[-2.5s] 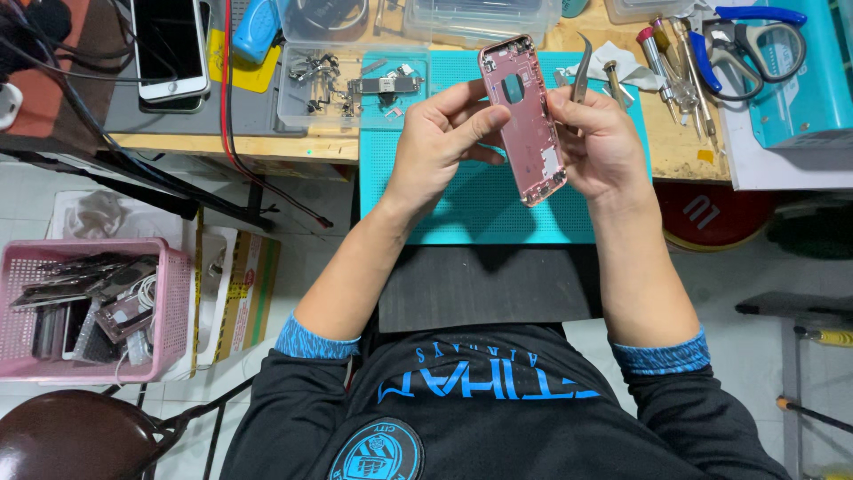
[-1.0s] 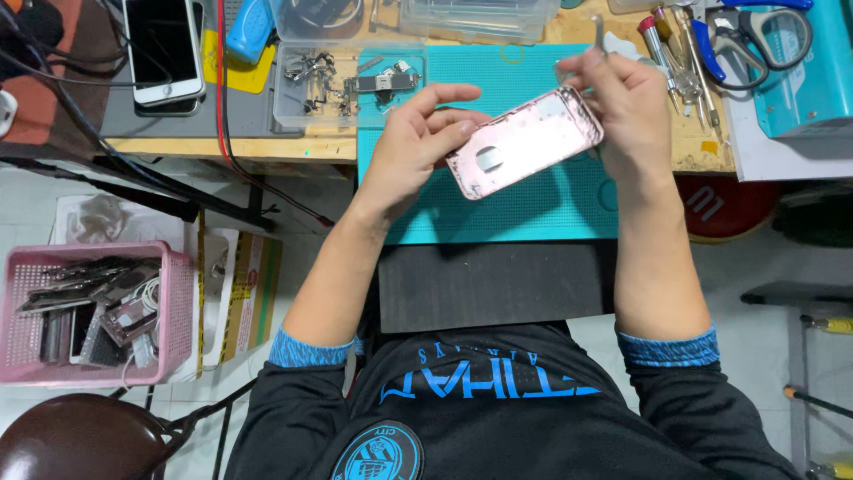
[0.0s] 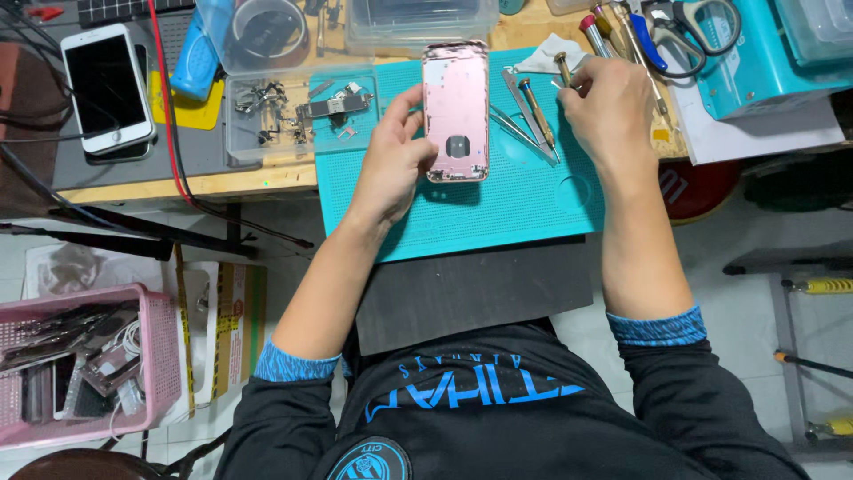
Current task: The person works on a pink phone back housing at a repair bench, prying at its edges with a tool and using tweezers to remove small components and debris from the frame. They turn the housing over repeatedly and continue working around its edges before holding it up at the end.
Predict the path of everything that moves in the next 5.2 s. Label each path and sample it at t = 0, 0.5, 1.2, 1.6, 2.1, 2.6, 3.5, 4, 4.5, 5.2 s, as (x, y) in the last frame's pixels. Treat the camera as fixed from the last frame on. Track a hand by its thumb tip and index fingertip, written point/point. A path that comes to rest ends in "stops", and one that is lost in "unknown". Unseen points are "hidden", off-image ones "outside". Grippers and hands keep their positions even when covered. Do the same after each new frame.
pink phone back housing: (456, 112) (446, 105) (452, 137) (451, 142) (449, 140) (447, 136) stops
brass precision screwdriver: (565, 75) (543, 59) (561, 86) (530, 120) (487, 117) (481, 112) (450, 109) (440, 102) (432, 93) (434, 98)
left hand: (436, 151)/(434, 83) (437, 123)/(432, 75) (433, 139)/(427, 122) (430, 151)/(416, 123) (424, 149)/(417, 123) (422, 145)/(420, 128) (427, 139)/(428, 118) (427, 141)/(426, 118) (424, 138)/(420, 110) (426, 139)/(422, 110)
right hand: (564, 89)/(576, 81) (546, 80)/(541, 74) (533, 79)/(524, 99) (519, 126)/(514, 126) (489, 140)/(515, 87) (488, 138)/(517, 84) (462, 133)/(478, 78) (456, 128)/(459, 71) (450, 117)/(439, 71) (435, 123)/(430, 73)

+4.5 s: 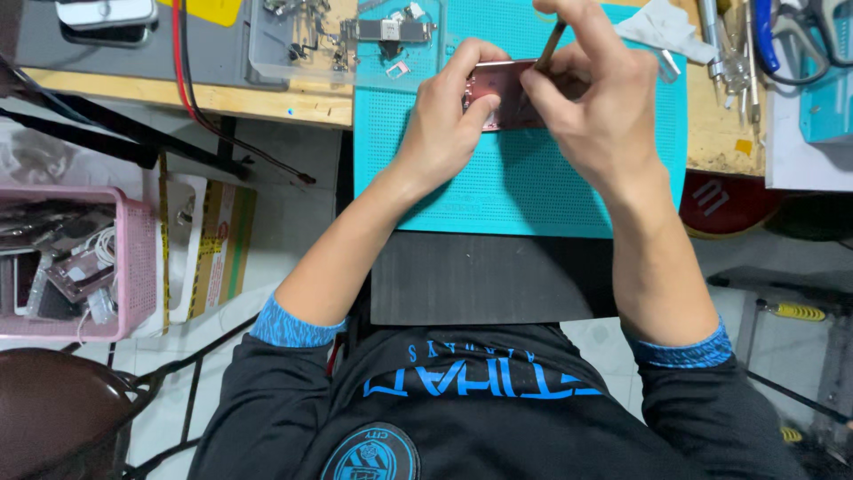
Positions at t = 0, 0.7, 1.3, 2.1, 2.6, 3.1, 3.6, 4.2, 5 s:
brass precision screwdriver: (549, 48) (546, 46) (556, 56) (552, 60) (552, 61) (556, 57) (556, 57) (553, 59) (592, 49)
right hand: (535, 78)/(546, 16) (517, 83)/(532, 16) (531, 92)/(558, 22) (521, 88)/(553, 7) (520, 92)/(553, 10) (521, 91)/(557, 4) (523, 91)/outside (532, 98)/outside (561, 90)/outside

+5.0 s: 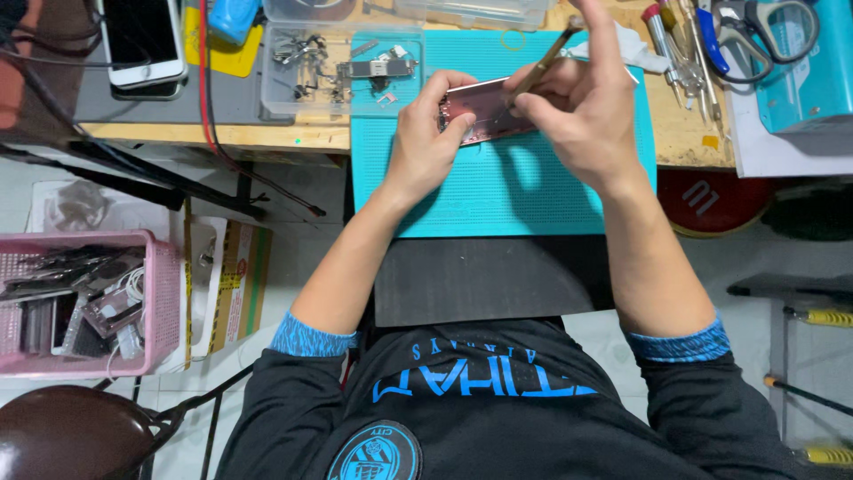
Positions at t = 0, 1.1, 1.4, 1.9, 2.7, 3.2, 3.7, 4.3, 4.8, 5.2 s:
pink phone back housing: (496, 109) (353, 46) (418, 48) (499, 111) (494, 110) stops
brass precision screwdriver: (544, 64) outside (537, 36) (533, 86) (516, 85) (513, 75) stops
left hand: (470, 116)/(471, 86) (331, 91)/(323, 70) (384, 86)/(378, 68) (481, 108)/(487, 88) (476, 110)/(484, 87) (474, 106)/(487, 81) stops
right hand: (524, 100)/(571, 9) (466, 15)/(467, 4) (519, 46)/(526, 30) (515, 107)/(544, 43) (501, 106)/(517, 41) (497, 99)/(512, 32) (493, 97)/(511, 29) (493, 96)/(511, 28) (494, 95)/(506, 23) (493, 94)/(502, 20)

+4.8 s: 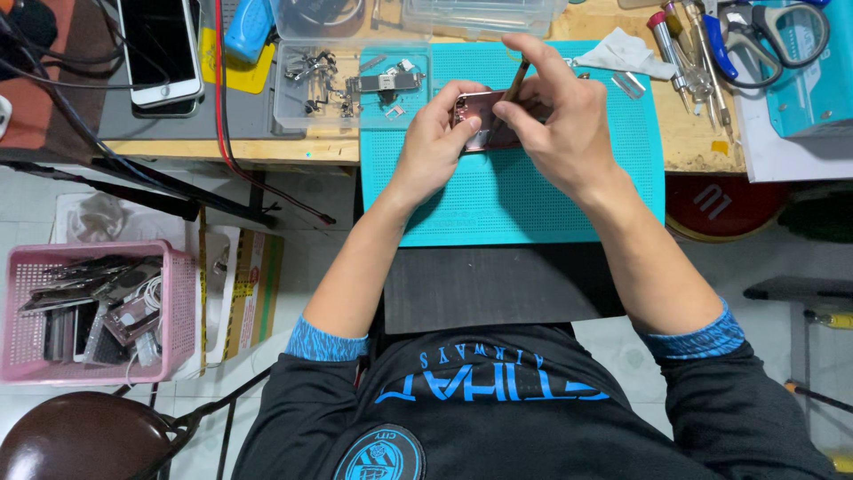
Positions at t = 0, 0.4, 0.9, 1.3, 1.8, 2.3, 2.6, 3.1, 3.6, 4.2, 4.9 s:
right hand: (500, 107)/(510, 38) (499, 106)/(507, 35) (490, 103)/(493, 42) (483, 110)/(491, 39) (499, 109)/(503, 38) (491, 105)/(499, 43) (497, 101)/(501, 44) (496, 109)/(495, 46) (493, 101)/(500, 39) (491, 104)/(490, 38) (486, 112)/(492, 42)

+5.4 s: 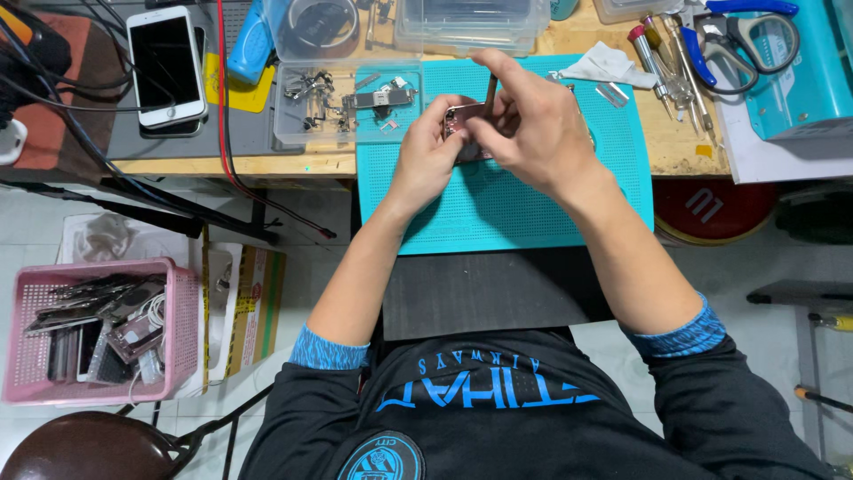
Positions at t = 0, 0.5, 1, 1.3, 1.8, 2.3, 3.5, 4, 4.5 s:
pink phone back housing: (477, 131) (478, 131) (479, 131) (479, 131) (479, 131) (478, 131) (501, 130) (514, 121) (497, 135)
brass precision screwdriver: (489, 97) (491, 99) (493, 98) (492, 97) (492, 96) (493, 97) (517, 60) (307, 37) (372, 10)
right hand: (475, 123)/(477, 57) (480, 128)/(481, 59) (481, 123)/(480, 56) (482, 122)/(479, 52) (486, 126)/(483, 50) (484, 125)/(486, 50) (506, 83)/(515, 37) (315, 56)/(324, 42) (378, 6)/(375, 3)

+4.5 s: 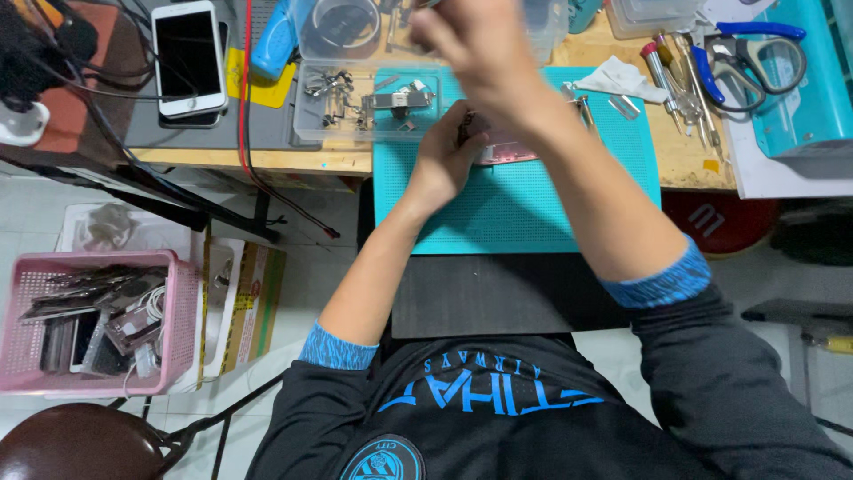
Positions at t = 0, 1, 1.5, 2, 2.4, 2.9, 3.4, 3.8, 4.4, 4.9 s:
pink phone back housing: (513, 140) (511, 115) (515, 120) (520, 129) (519, 128) (519, 130) (519, 128) (519, 128) (512, 133) (544, 119)
curved metal tweezers: hidden (571, 137) (631, 91) (548, 127) (522, 153) (520, 165) (524, 163) (523, 162) (506, 91) (386, 98)
brass precision screwdriver: (424, 8) (622, 119) stops
left hand: (491, 130)/(494, 107) (479, 124)/(481, 94) (483, 127)/(487, 100) (486, 131)/(493, 107) (484, 133)/(493, 109) (486, 133)/(494, 110) (485, 131)/(493, 109) (485, 132)/(492, 109) (487, 131)/(493, 109) (490, 121)/(489, 124)
right hand: (411, 8)/(408, 6) (567, 149)/(578, 132) (629, 103)/(636, 94) (554, 136)/(552, 114) (533, 160)/(534, 146) (525, 178)/(519, 157) (527, 172)/(527, 159) (524, 171)/(523, 160) (520, 103)/(523, 97) (395, 91)/(403, 88)

